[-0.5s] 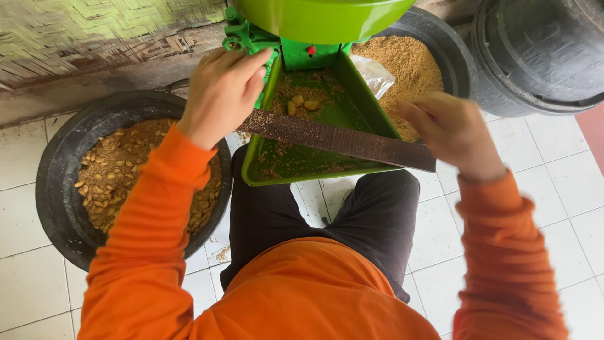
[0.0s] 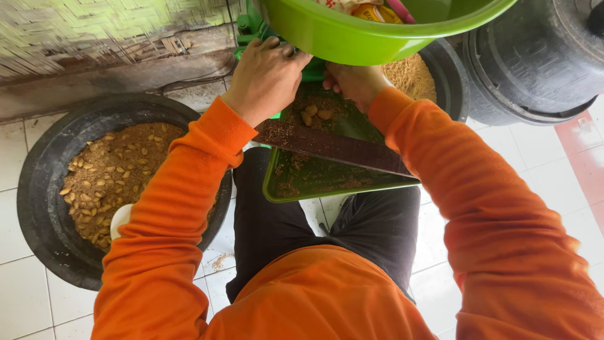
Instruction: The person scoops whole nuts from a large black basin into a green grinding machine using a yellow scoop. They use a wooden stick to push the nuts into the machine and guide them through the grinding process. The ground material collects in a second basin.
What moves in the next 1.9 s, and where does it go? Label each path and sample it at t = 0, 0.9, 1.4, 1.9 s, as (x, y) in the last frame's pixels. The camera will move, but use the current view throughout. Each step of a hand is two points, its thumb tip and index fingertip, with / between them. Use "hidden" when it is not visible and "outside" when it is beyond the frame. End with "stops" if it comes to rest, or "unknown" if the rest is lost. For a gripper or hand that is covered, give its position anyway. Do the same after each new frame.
flat dark wooden stick: (336, 148) (336, 148) (336, 148) (391, 135)
left hand: (294, 69)/(303, 53) (290, 61)/(309, 36) (284, 64)/(312, 45) (247, 102)/(250, 76)
right hand: (326, 64)/(325, 74) (324, 56)/(326, 56) (349, 126)/(367, 119) (421, 186)/(430, 142)

